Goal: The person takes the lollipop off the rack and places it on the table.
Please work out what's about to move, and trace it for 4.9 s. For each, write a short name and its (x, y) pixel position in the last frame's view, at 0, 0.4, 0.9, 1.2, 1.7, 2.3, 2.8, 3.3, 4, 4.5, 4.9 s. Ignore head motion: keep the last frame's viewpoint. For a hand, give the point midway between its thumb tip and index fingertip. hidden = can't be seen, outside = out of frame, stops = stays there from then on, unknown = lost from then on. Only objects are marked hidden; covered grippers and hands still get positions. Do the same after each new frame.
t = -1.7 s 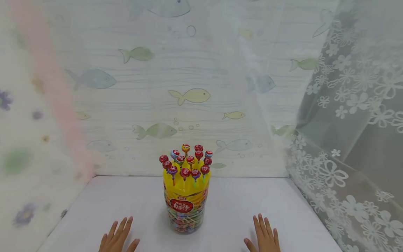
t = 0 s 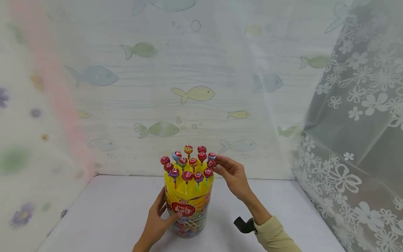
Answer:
blue-wrapped lollipop: (212, 156) (212, 156) (212, 156) (219, 148) (228, 152) (234, 167) (236, 173) (234, 178) (232, 184) (231, 190) (231, 190)
right hand: (213, 162) (210, 161) (209, 159) (216, 151) (224, 157) (231, 170) (234, 177) (233, 181) (231, 187) (231, 192) (231, 193)

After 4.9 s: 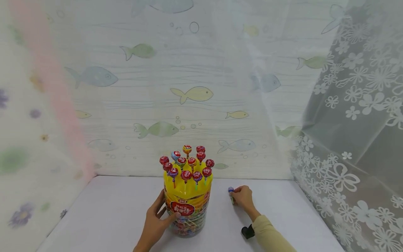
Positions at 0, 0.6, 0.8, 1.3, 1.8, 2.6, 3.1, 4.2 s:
right hand: (230, 193) (231, 196) (231, 198) (225, 190) (219, 177) (209, 170) (208, 168) (207, 161)

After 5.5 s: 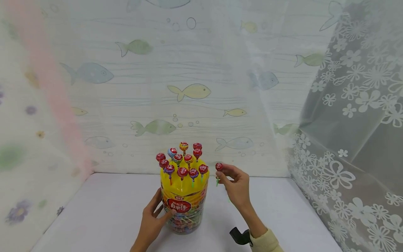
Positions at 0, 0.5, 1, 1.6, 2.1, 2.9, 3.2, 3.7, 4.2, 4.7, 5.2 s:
dark red lollipop: (219, 167) (223, 176) (227, 187) (235, 188) (239, 188) (234, 187) (233, 188) (233, 187) (233, 187) hidden hidden
right hand: (215, 170) (220, 179) (223, 190) (233, 192) (237, 191) (233, 190) (232, 190) (234, 192) (233, 189) (222, 175) (209, 160)

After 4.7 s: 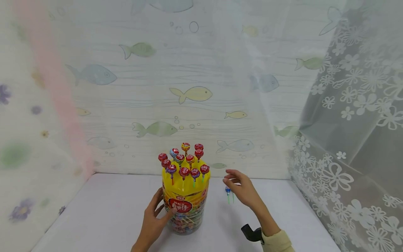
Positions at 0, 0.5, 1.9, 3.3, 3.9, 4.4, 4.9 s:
red lollipop: (199, 147) (199, 147) (199, 147) (208, 149) (218, 164) (229, 176) (233, 184)
right hand: (222, 175) (210, 161) (198, 152) (204, 152) (215, 167) (226, 178) (229, 187)

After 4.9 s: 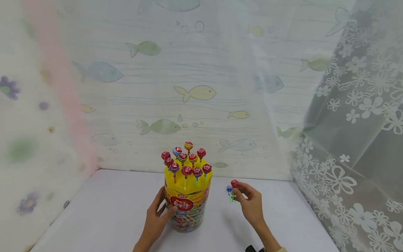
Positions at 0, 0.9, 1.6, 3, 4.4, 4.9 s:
red lollipop: (234, 183) (240, 191) (243, 191) (240, 188) hidden hidden
right hand: (231, 186) (238, 195) (242, 194) (241, 191) (204, 171) (208, 166)

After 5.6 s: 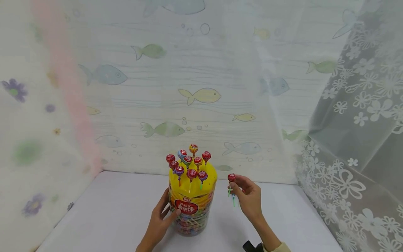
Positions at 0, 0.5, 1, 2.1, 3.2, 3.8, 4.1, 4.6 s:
red lollipop: (232, 178) (244, 189) (252, 189) (250, 191) hidden (250, 192) stops
right hand: (229, 180) (242, 190) (250, 192) (250, 194) (217, 174) (200, 161) stops

